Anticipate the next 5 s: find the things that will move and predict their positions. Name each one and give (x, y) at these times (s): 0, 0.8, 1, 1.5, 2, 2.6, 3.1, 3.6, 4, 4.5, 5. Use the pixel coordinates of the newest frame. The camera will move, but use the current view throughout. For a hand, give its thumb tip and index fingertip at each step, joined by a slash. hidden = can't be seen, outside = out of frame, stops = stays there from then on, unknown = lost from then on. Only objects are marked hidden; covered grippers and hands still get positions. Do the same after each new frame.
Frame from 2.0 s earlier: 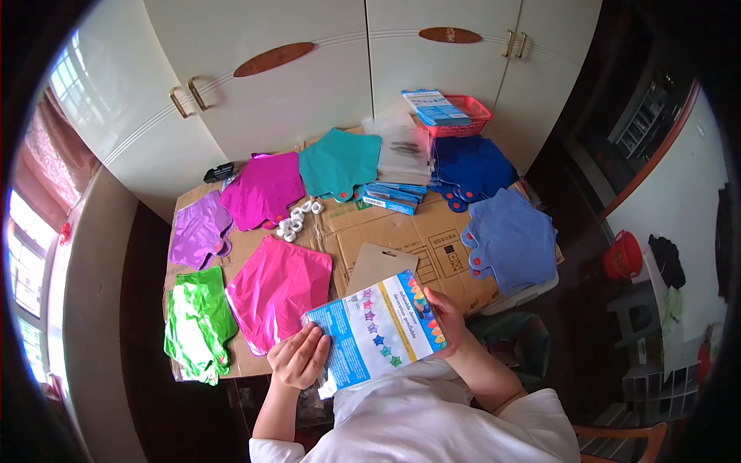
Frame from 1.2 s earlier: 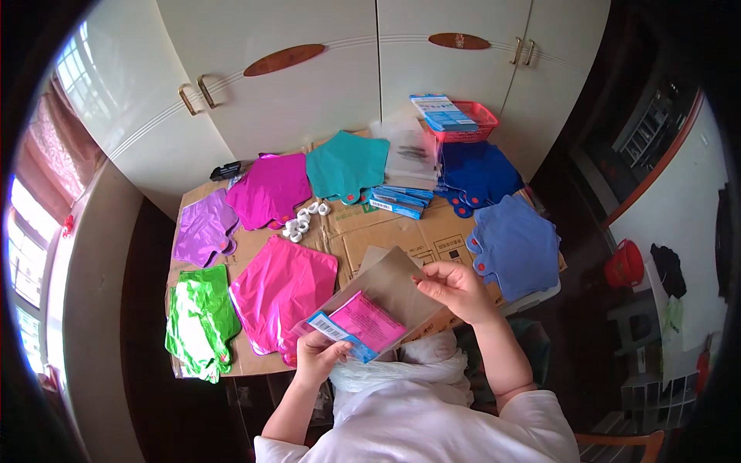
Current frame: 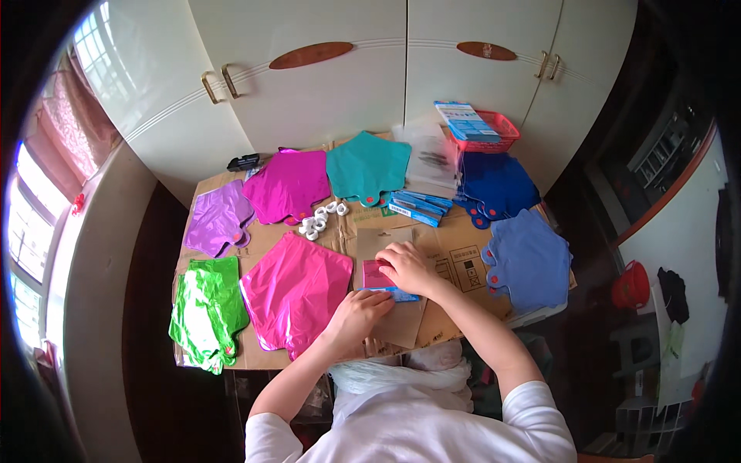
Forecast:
thin translucent straw: hidden hidden hidden (458, 170) (467, 198) (406, 315) (420, 297) (413, 269) (409, 259) (409, 258) hidden
left hand: (374, 315)/(391, 300) (381, 305)/(384, 295) (383, 306)/(386, 295) (384, 305)/(386, 295) (381, 300)/(381, 294) (381, 300)/(381, 291) (384, 307)/(384, 300) (385, 308)/(385, 301) (385, 308)/(385, 301) (386, 308)/(387, 301) (390, 298)/(368, 272)
right hand: (379, 268)/(377, 261) (462, 199)/(460, 191) (460, 201)/(459, 195) (458, 196)/(458, 193) (469, 222)/(471, 222) (428, 349)/(419, 339) (422, 333)/(420, 321) (423, 304)/(420, 292) (421, 298)/(419, 291) (422, 295)/(419, 292) (421, 297)/(404, 284)

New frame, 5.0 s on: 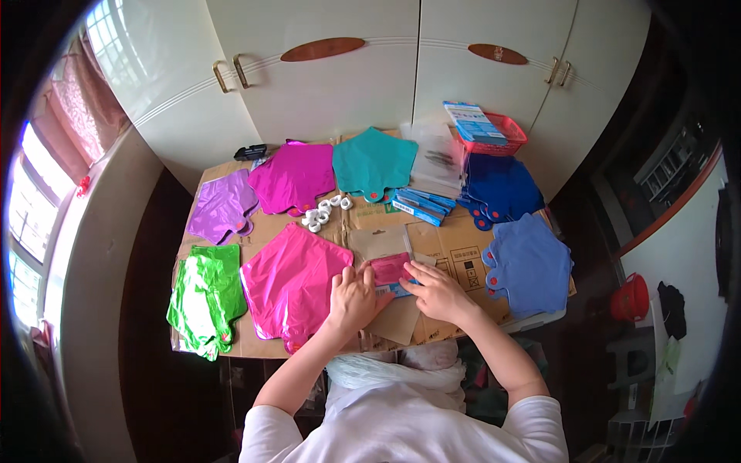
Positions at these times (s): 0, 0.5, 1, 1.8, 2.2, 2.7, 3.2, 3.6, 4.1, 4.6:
left hand: (388, 294)/(368, 267) (389, 307)/(390, 295) (403, 314)/(403, 309) (362, 322)/(364, 302) (368, 327)/(367, 303) (359, 313)/(359, 302) (360, 303)/(349, 294) (363, 305)/(359, 295) (363, 308)/(362, 293) (369, 312)/(369, 297)
right hand: (419, 294)/(404, 281) (421, 297)/(401, 287) (420, 301)/(400, 288) (413, 320)/(405, 295) (414, 318)/(406, 302) (412, 307)/(415, 301) (409, 303)/(412, 287) (410, 296)/(417, 280) (411, 307)/(411, 311) (415, 308)/(416, 309)

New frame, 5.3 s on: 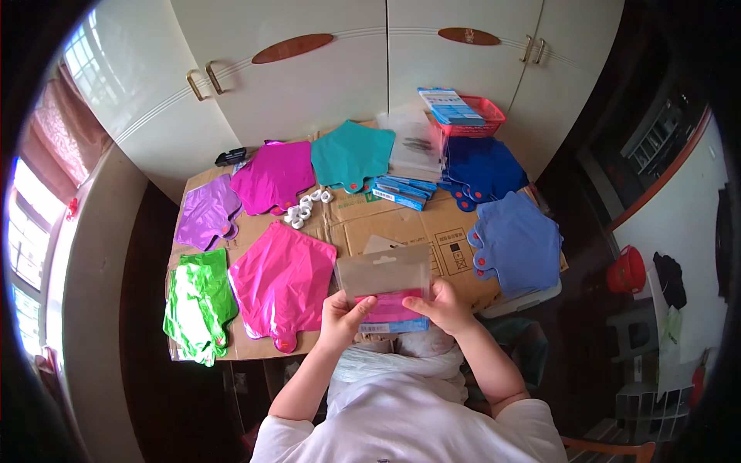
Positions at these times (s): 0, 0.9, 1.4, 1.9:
clear balloon package with printed card and pink foil balloon: (386, 289) (389, 310) (388, 314) (404, 322)
left hand: (368, 298)/(371, 291) (356, 284)/(363, 290) (351, 275)/(362, 276) (375, 287)/(382, 290)
right hand: (405, 301)/(399, 287) (408, 296)/(402, 277) (405, 298)/(400, 279) (428, 288)/(422, 281)

